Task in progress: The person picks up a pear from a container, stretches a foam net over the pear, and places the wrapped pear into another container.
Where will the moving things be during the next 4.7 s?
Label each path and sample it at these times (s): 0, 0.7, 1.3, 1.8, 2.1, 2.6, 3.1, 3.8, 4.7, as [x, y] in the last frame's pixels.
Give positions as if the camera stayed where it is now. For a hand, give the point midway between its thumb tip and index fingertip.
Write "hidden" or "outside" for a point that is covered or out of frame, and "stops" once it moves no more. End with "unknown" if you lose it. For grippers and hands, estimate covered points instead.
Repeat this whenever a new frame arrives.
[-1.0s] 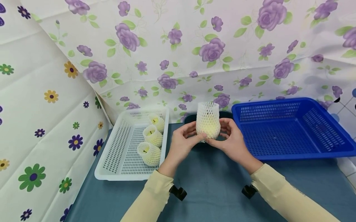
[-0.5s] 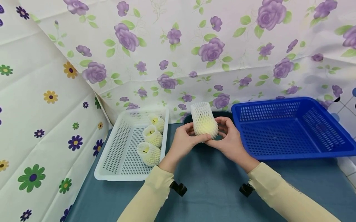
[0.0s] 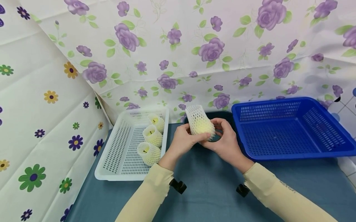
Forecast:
yellow pear in white foam net: [201, 124] [187, 124] [159, 117] [150, 114] [142, 112] [130, 112] [123, 119] [132, 122] [139, 124]
left hand: [202, 130] [189, 127] [162, 121] [154, 118] [149, 117] [136, 115] [128, 121] [134, 124] [141, 127]
right hand: [203, 130] [191, 131] [177, 138] [163, 146] stops

